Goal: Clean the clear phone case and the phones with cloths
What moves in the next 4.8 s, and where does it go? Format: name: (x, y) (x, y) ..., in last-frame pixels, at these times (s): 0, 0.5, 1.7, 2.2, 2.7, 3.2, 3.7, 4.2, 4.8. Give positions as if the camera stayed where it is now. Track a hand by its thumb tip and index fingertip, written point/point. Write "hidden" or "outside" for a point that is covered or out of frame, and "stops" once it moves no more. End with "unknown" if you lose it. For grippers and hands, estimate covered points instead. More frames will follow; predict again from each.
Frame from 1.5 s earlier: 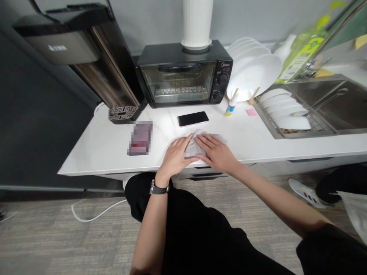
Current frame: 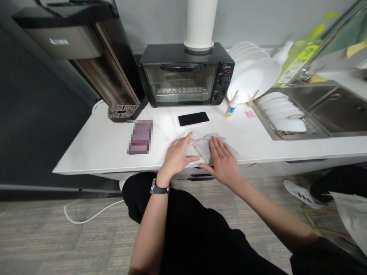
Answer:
grey cleaning cloth: (213, 148) (216, 146) (192, 158) (198, 152) (208, 143) (206, 143) (206, 143) (205, 142) (242, 132)
clear phone case: (196, 147) (196, 147) (205, 143) (207, 142) hidden hidden hidden hidden (207, 139)
left hand: (197, 158)/(194, 133) (197, 158)/(194, 133) (185, 155)/(191, 133) (194, 155)/(191, 133) (196, 155)/(191, 133) (196, 156)/(191, 134) (196, 156)/(192, 134) (196, 156)/(192, 134) (191, 136)/(191, 140)
right hand: (196, 167)/(206, 141) (200, 161)/(211, 137) (184, 172)/(188, 148) (190, 164)/(194, 143) (199, 152)/(203, 136) (205, 155)/(206, 136) (203, 154)/(206, 138) (205, 152)/(206, 139) (251, 125)/(242, 125)

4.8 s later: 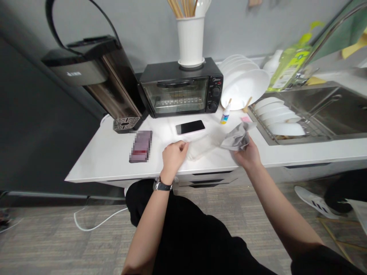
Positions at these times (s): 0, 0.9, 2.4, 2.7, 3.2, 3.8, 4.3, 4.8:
grey cleaning cloth: (237, 137) (238, 136) (193, 153) (205, 143) (206, 143) (193, 153) stops
lilac smartphone: (190, 128) (190, 130) (202, 144) (198, 147) (198, 147) (201, 145) stops
left hand: (187, 143)/(187, 147) (183, 125)/(181, 137) (190, 159)/(186, 137) (198, 159)/(187, 137) (199, 159)/(188, 137) (193, 158)/(187, 137) (193, 158)/(187, 136) (193, 158)/(184, 135)
right hand: (244, 131)/(236, 131) (249, 132)/(237, 125) (184, 179)/(184, 154) (196, 160)/(200, 139) (198, 162)/(201, 137) (188, 183)/(186, 150) (187, 179)/(186, 149) (191, 178)/(189, 148)

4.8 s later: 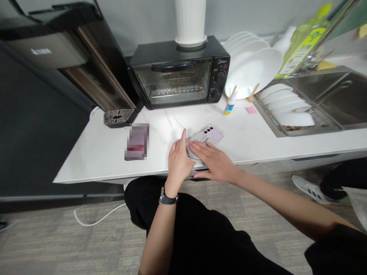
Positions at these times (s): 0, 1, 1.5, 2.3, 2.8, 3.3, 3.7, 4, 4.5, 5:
grey cleaning cloth: (196, 148) (201, 140) (207, 137) (207, 138) (206, 138) (204, 137) (205, 137) (198, 146) (207, 140) (202, 137)
lilac smartphone: (206, 138) (202, 143) (200, 143) (200, 143) (199, 143) (199, 142) (200, 143) (203, 141) (199, 143) (198, 144)
left hand: (194, 153)/(185, 129) (199, 155)/(185, 130) (200, 155)/(185, 131) (202, 153)/(185, 131) (202, 152)/(185, 131) (202, 152)/(185, 131) (201, 153)/(185, 131) (196, 155)/(186, 132) stops
right hand: (194, 175)/(191, 143) (195, 162)/(194, 136) (201, 152)/(203, 133) (201, 153)/(202, 134) (201, 153)/(201, 133) (200, 153)/(200, 133) (201, 150)/(205, 136) (200, 161)/(193, 149) (201, 155)/(203, 134) (197, 155)/(197, 132)

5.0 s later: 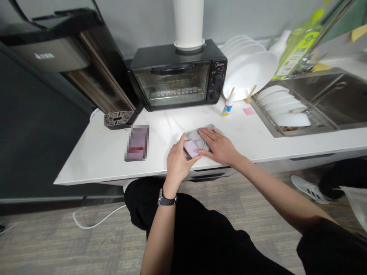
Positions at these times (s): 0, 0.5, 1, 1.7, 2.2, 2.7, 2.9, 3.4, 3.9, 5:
grey cleaning cloth: (201, 138) (192, 149) (204, 140) (202, 144) (203, 138) (203, 136) (204, 138) (205, 138) (193, 149) (199, 139)
lilac smartphone: (198, 144) (205, 141) (199, 144) (198, 145) (197, 144) (198, 144) (198, 144) (198, 144) (201, 140) (196, 144)
left hand: (198, 155)/(186, 133) (187, 153)/(186, 134) (198, 155)/(185, 134) (199, 155)/(185, 134) (198, 153)/(185, 135) (198, 153)/(186, 135) (199, 153)/(186, 135) (200, 154)/(187, 134) (190, 153)/(183, 134) (196, 154)/(183, 133)
right hand: (196, 155)/(197, 133) (183, 185)/(181, 149) (197, 160)/(199, 132) (199, 166)/(199, 136) (198, 152)/(200, 130) (199, 150)/(199, 130) (201, 155)/(201, 132) (200, 155)/(201, 131) (190, 183)/(186, 148) (193, 162)/(192, 134)

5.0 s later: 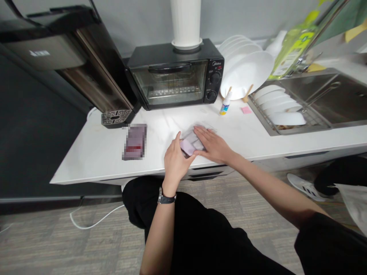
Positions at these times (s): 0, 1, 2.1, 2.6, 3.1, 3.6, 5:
grey cleaning cloth: (196, 137) (196, 136) (191, 145) (195, 138) (198, 134) (192, 146) (199, 138)
lilac smartphone: (194, 143) (194, 143) (200, 137) (193, 144) (194, 143) (199, 139) (195, 144)
right hand: (190, 160)/(190, 132) (190, 159)/(191, 133) (190, 165)/(184, 140) (190, 160)/(189, 133) (192, 155)/(193, 131) (191, 171)/(189, 139) (196, 160)/(194, 133)

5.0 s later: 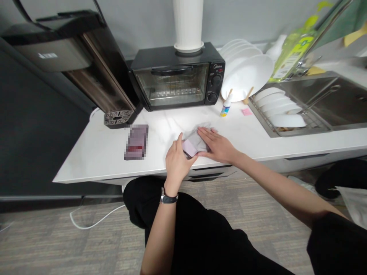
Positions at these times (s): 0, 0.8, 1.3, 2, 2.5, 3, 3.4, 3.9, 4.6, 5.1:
grey cleaning cloth: (200, 138) (199, 139) (199, 139) (200, 138) (202, 137) (197, 141) (193, 145) (198, 139) (200, 140) (190, 151)
lilac smartphone: (196, 144) (195, 145) (195, 145) (195, 144) (194, 143) (195, 144) (198, 140) (194, 144) (197, 144) (203, 141)
left hand: (197, 153)/(182, 133) (200, 152)/(182, 133) (200, 152)/(182, 133) (198, 153)/(182, 133) (198, 151)/(183, 142) (199, 153)/(186, 143) (199, 154)/(189, 140) (196, 154)/(186, 140) (192, 155)/(183, 137) (190, 156)/(187, 139)
right hand: (197, 160)/(194, 133) (198, 154)/(196, 133) (197, 154)/(197, 135) (198, 151)/(198, 133) (199, 150)/(200, 136) (195, 161)/(192, 135) (193, 166)/(190, 136) (194, 156)/(194, 129) (193, 154)/(194, 131) (186, 162)/(188, 141)

